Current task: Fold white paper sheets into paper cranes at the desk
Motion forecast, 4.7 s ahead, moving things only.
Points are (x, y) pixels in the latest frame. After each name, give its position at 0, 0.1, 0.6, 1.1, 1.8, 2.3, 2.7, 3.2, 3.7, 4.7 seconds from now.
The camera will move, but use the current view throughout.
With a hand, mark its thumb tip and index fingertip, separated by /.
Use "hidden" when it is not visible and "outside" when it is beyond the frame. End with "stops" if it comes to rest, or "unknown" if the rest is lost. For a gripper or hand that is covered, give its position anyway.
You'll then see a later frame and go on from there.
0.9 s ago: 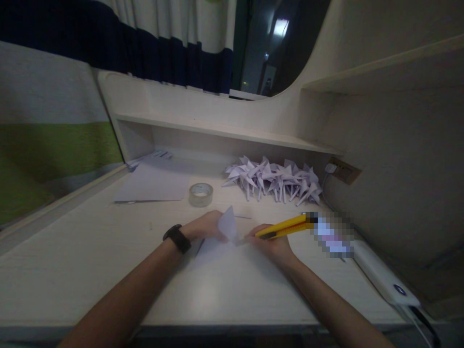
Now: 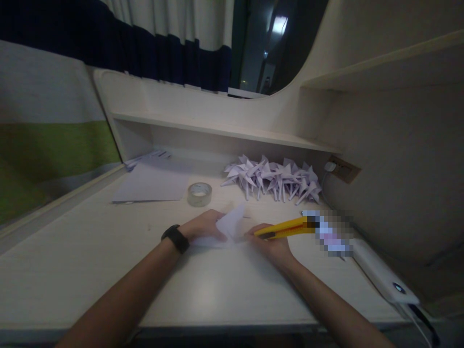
yellow utility knife: (282, 229) (282, 229) (282, 230) (282, 232) (281, 236) (281, 236) (280, 236) (280, 236) (281, 236) (277, 214)
white square paper sheet: (228, 228) (228, 228) (229, 228) (229, 228) (229, 228) (230, 227) (230, 228) (229, 227) (229, 228) (236, 223)
left hand: (228, 241)/(233, 231) (227, 242)/(234, 230) (226, 240)/(232, 230) (226, 240)/(232, 231) (227, 240)/(233, 229) (228, 240)/(234, 231) (229, 241)/(234, 232) (227, 240)/(233, 231) (228, 240)/(233, 231) (235, 228)/(238, 223)
right hand: (248, 236)/(250, 235) (248, 236)/(250, 234) (248, 236)/(250, 235) (249, 237)/(249, 236) (249, 240)/(248, 240) (248, 240)/(247, 240) (248, 241)/(247, 240) (248, 240)/(248, 240) (248, 241)/(248, 240) (261, 225)/(257, 223)

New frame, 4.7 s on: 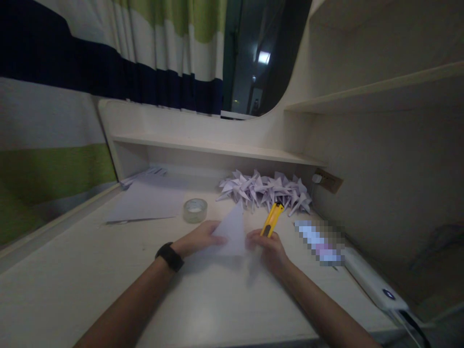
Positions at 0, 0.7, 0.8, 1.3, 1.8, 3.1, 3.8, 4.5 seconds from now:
yellow utility knife: (269, 226) (265, 229) (265, 229) (267, 230) (267, 227) (284, 222) (273, 235) (273, 239)
white square paper sheet: (231, 237) (239, 241) (239, 241) (243, 235) (235, 230) (229, 225) stops
left hand: (230, 242)/(233, 237) (237, 267)/(242, 224) (237, 266)/(243, 227) (235, 245)/(242, 228) (230, 231)/(234, 227) stops
right hand: (255, 238)/(251, 237) (247, 241)/(245, 240) (247, 241)/(245, 238) (249, 237)/(245, 239) (251, 235)/(251, 241) (257, 217)/(257, 223) (244, 227)/(245, 229) (243, 231)/(244, 232)

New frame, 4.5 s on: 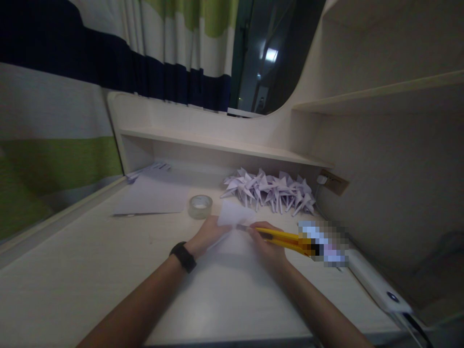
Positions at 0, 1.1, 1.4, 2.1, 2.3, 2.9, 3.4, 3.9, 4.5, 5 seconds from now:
yellow utility knife: (279, 238) (275, 247) (276, 249) (277, 245) (275, 244) (264, 254) (272, 247) (281, 233) (258, 268) (279, 243)
white square paper sheet: (235, 226) (234, 229) (234, 229) (235, 229) (235, 228) (233, 225) (237, 226) (238, 224) (236, 223) (234, 217)
left hand: (234, 227)/(237, 224) (232, 232)/(236, 226) (232, 231)/(235, 225) (237, 230)/(239, 227) (234, 229)/(237, 228) (230, 224)/(230, 228) (233, 225)/(234, 230) (232, 221)/(234, 227) (230, 220)/(233, 224) (227, 215)/(228, 213)
right hand: (250, 229)/(250, 230) (246, 238)/(246, 238) (247, 237)/(245, 239) (249, 233)/(248, 239) (247, 237)/(248, 235) (244, 245)/(243, 236) (248, 236)/(247, 237) (256, 221)/(251, 226) (243, 244)/(237, 234) (252, 227)/(247, 225)

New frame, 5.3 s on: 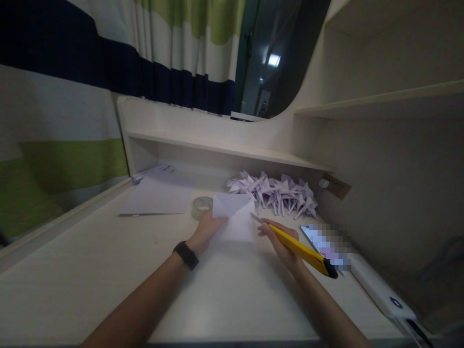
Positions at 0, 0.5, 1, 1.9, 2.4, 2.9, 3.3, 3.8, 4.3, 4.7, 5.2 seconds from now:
yellow utility knife: (294, 245) (274, 258) (271, 245) (269, 248) stops
white square paper sheet: (233, 217) (223, 212) (222, 213) (225, 214) (232, 225) (234, 229) (223, 246) (215, 249) stops
left hand: (229, 219)/(231, 212) (220, 213)/(217, 203) (219, 213)/(216, 202) (221, 215)/(222, 208) (229, 221)/(229, 214) (231, 228)/(233, 224) (221, 241)/(222, 246) (188, 243)/(186, 233) (156, 250)/(162, 247) (181, 241)/(179, 237) (243, 233)/(235, 232)
right hand: (265, 226)/(262, 221) (268, 244)/(258, 236) (267, 231)/(259, 229) (270, 232)/(261, 222) unknown

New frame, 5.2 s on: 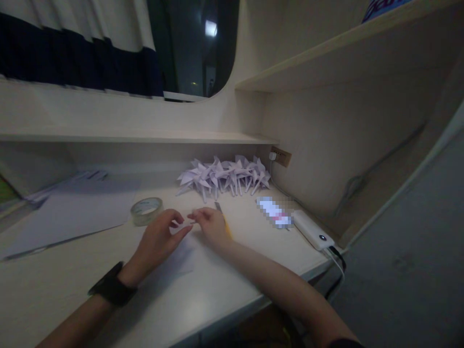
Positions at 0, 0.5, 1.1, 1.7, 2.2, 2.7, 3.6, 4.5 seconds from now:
white square paper sheet: (174, 257) (174, 257) (164, 258) (152, 254) (156, 247) (166, 232) (165, 237) (161, 231)
thin white stick: (187, 223) (184, 223) (182, 222) (178, 223) (182, 225) (174, 222) stops
left hand: (190, 226)/(182, 228) (186, 240)/(183, 246) (175, 239)/(168, 224) (169, 224)/(167, 224) (157, 212)/(157, 213) (187, 249)/(182, 251) (187, 256)/(190, 245) (186, 244)/(186, 250)

